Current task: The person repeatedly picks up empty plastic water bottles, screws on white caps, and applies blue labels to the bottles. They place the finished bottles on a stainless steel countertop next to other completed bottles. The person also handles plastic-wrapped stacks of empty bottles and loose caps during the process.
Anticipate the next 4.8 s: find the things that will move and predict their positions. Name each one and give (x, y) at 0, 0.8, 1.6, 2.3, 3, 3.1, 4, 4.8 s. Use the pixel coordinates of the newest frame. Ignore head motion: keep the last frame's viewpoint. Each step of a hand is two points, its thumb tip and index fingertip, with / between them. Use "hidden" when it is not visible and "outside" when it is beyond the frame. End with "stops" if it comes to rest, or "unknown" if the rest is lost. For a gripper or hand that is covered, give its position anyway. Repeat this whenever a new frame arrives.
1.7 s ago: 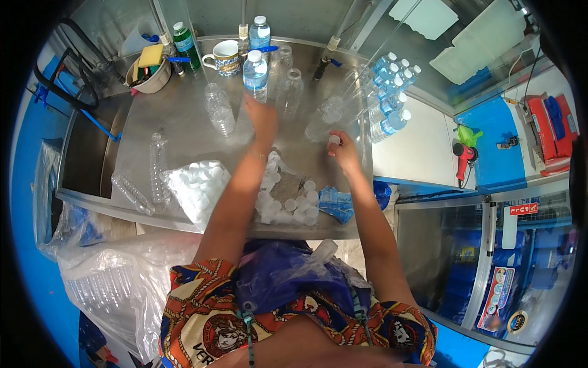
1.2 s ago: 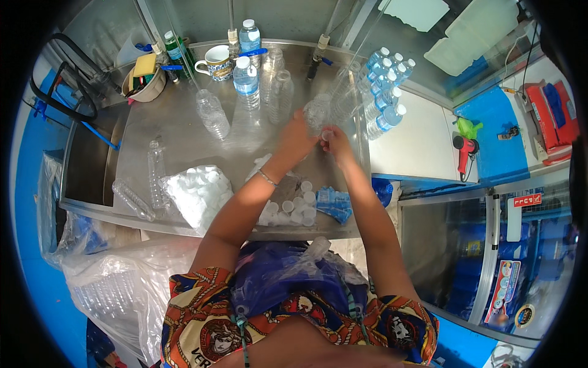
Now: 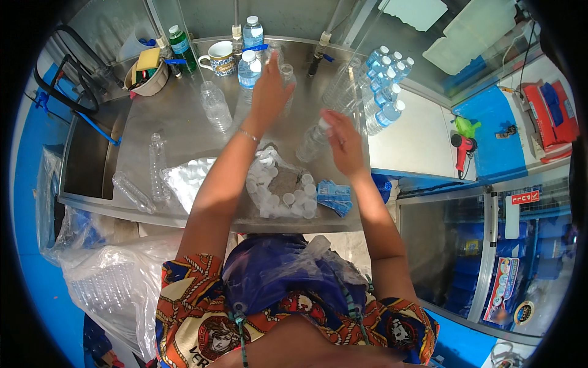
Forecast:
clear plastic water bottle: (314, 141) (314, 141) (274, 108) (276, 107) (291, 189) (298, 178) (306, 169) (299, 122)
clear plastic bottle: (286, 89) (326, 104) (324, 113) (317, 126) (321, 112) stops
white bottle cap: (325, 123) (325, 123) (278, 93) (280, 91) (317, 132) (317, 136) hidden (307, 105)
left hand: (293, 85)/(277, 56) (323, 112)/(327, 91) (280, 127)/(260, 102) (287, 127)/(268, 107) (286, 196)/(317, 185) (305, 196)/(311, 173) (297, 199)/(292, 162) (301, 157)/(293, 131)
right hand: (328, 131)/(325, 114) (331, 111)/(346, 85) (331, 102)/(337, 87) (326, 114)/(338, 102) (335, 122)/(308, 122) (323, 126)/(306, 129) (328, 131)/(330, 141) (337, 172)/(336, 165)

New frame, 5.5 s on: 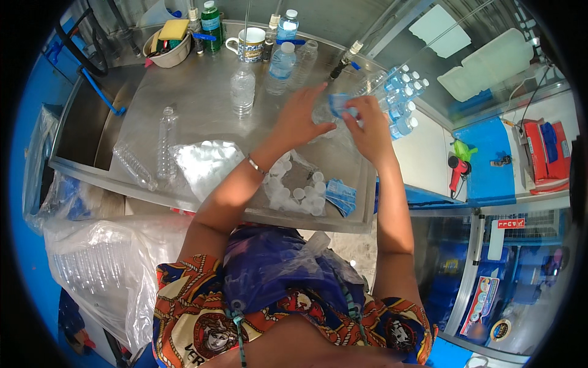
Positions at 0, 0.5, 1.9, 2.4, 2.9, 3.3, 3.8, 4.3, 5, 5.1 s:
clear plastic water bottle: (325, 112) (320, 121) hidden (394, 106) hidden hidden hidden hidden hidden hidden
clear plastic water bottle: (242, 90) (242, 90) (242, 90) (242, 90) (242, 90) (240, 85) (239, 90) (241, 90) (247, 122) (247, 122)
clear plastic bottle: (167, 144) (167, 144) (167, 144) (167, 144) (167, 144) (167, 144) (167, 144) (167, 144) (164, 133) (161, 112)
white bottle cap: hidden hidden hidden hidden hidden hidden (289, 100) (278, 96) (261, 89) (259, 92)
blue label sleeve: (341, 105) (318, 124) hidden hidden hidden hidden hidden hidden hidden hidden
left hand: (330, 124)/(323, 85) (319, 135)/(319, 97) (421, 144)/(426, 137) (398, 169)/(409, 163) (242, 103)/(206, 84) (250, 102)/(227, 82) (248, 107)/(227, 86) (249, 109)/(232, 84) (166, 133)/(152, 123) (168, 116)/(153, 103)
right hand: (348, 113)/(349, 109) (324, 111)/(332, 101) (406, 130)/(412, 116) (387, 117)/(397, 108) (292, 181)/(288, 172) (287, 179)/(288, 169) (284, 104)/(290, 105) (249, 79)/(243, 84) (263, 96)/(253, 83) (260, 109)/(250, 93)

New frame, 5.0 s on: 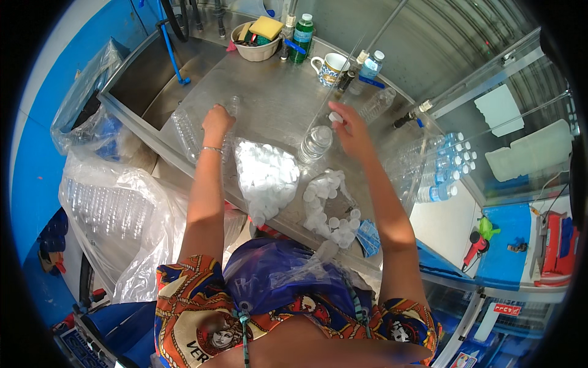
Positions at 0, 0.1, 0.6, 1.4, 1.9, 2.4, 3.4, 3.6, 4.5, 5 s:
clear plastic water bottle: (314, 144) (314, 144) (314, 144) (274, 106) (274, 107) (285, 103) (365, 197) (383, 176) (373, 167) (373, 167)
clear plastic bottle: (227, 120) (232, 99) (320, 108) (316, 136) (335, 133) (315, 114) stops
white bottle cap: (335, 117) (334, 119) (323, 131) (277, 91) (276, 92) (292, 78) (391, 158) (404, 172) (389, 157) (389, 157)
blue label sleeve: hidden hidden hidden hidden hidden hidden hidden hidden (366, 226) (375, 214)
left hand: (230, 120)/(219, 105) (237, 105)/(227, 88) (314, 121)/(314, 95) (282, 122)/(267, 103) (284, 123)/(268, 102) (295, 128)/(280, 104) (343, 216)/(354, 180) (371, 193)/(374, 159) (359, 227)/(348, 226) (375, 223)/(380, 215)
right hand: (334, 124)/(329, 109) (330, 135)/(327, 118) (327, 123)/(341, 100) (326, 110)/(325, 105) (343, 111)/(331, 113) (319, 106)/(338, 86) (390, 176)/(385, 184) (398, 198)/(394, 201) (368, 231)/(370, 228) (374, 217)/(380, 214)

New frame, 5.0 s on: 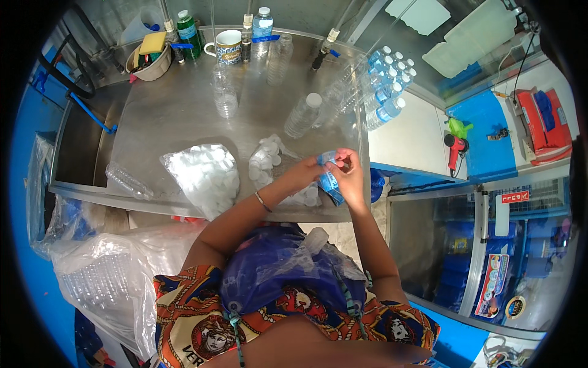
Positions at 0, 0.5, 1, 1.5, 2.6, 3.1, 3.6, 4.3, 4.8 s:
clear plastic water bottle: (303, 116) (313, 108) (308, 112) (305, 122) (403, 95) (410, 91) hidden hidden hidden
clear plastic bottle: (130, 181) (130, 181) (130, 181) (123, 180) (263, 80) (291, 82) stops
white bottle cap: (314, 99) (316, 99) (317, 99) (324, 108) (413, 90) hidden hidden hidden hidden
blue label sleeve: (328, 160) (328, 104) (305, 114) (303, 123) (404, 95) hidden hidden hidden hidden
bunch of empty clear bottles: hidden hidden hidden hidden hidden hidden hidden (156, 242) (114, 251)
left hand: (330, 169)/(334, 159) (312, 127)/(297, 94) (310, 131)/(300, 95) (131, 167)/(123, 164) (242, 87)/(240, 92) (279, 152)/(277, 140) (95, 279)/(94, 273) (115, 272)/(99, 263) (104, 298)/(91, 293)
right hand: (329, 164)/(334, 158) (338, 115)/(339, 105) (308, 104)/(314, 90) (314, 112)/(321, 101) (407, 86)/(413, 88) (409, 86)/(419, 75) (156, 257)/(145, 265) (185, 252)/(171, 250) (140, 280)/(118, 255)

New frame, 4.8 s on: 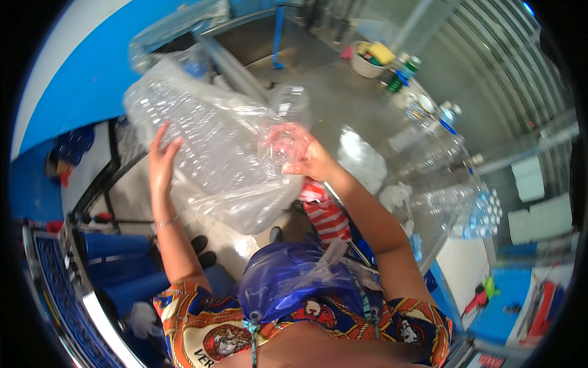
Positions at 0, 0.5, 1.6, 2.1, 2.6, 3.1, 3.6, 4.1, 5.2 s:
bunch of empty clear bottles: (286, 129) (450, 215) (441, 249) (445, 223) (450, 205) hidden hidden hidden hidden
empty clear plastic bottle: hidden (394, 176) (430, 186) (439, 171) (443, 176) stops
left hand: (182, 141)/(169, 123) (358, 219)/(364, 172) (419, 173)/(414, 175) (429, 162)/(423, 163) (429, 171)/(425, 170) (304, 134)/(319, 125) (228, 169)/(220, 154) (230, 166)/(220, 152) (172, 153)/(184, 143)
right hand: (281, 169)/(275, 134) (440, 219)/(454, 225) (454, 253)/(461, 246) (451, 240)/(440, 232) (460, 221)/(448, 218) (388, 188)/(386, 183) (263, 182)/(254, 178) (276, 184)/(262, 168) (253, 177)/(245, 173)

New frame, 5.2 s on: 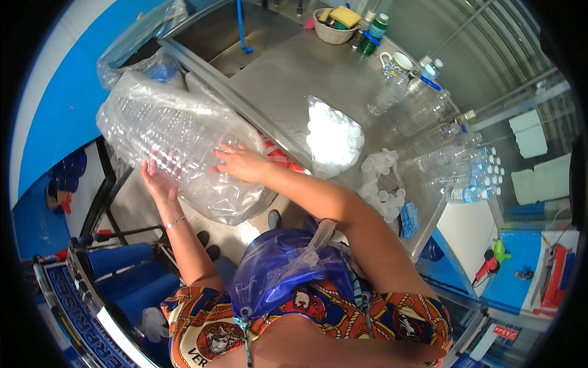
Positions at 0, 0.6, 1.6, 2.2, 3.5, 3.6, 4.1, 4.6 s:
clear plastic bottle: (388, 95) (388, 95) (390, 90) (391, 93) (383, 116) (383, 116) (362, 82) (358, 80)
white bottle cap: hidden hidden (381, 170) (409, 125) (398, 103) (398, 103) (370, 71) (366, 66)
empty clear plastic bottle: (165, 156) (200, 88) (310, 72) stops
empty clear plastic bottle: (221, 156) (332, 107) (338, 93) (338, 93) (388, 92) (390, 92) (385, 99) (389, 115)
left hand: (144, 161)/(156, 148) (202, 133)/(193, 113) (384, 109)/(377, 76) (382, 115)/(377, 87) (372, 110)/(376, 88) (366, 116)/(371, 93) (362, 105)/(354, 82) (346, 90)/(336, 78)
right hand: (226, 167)/(218, 165) (343, 119)/(350, 96) (378, 178)/(382, 167) (407, 126)/(405, 120) (392, 106)/(402, 93) (400, 96)/(413, 85) (397, 91)/(399, 86) (407, 98)/(398, 99)

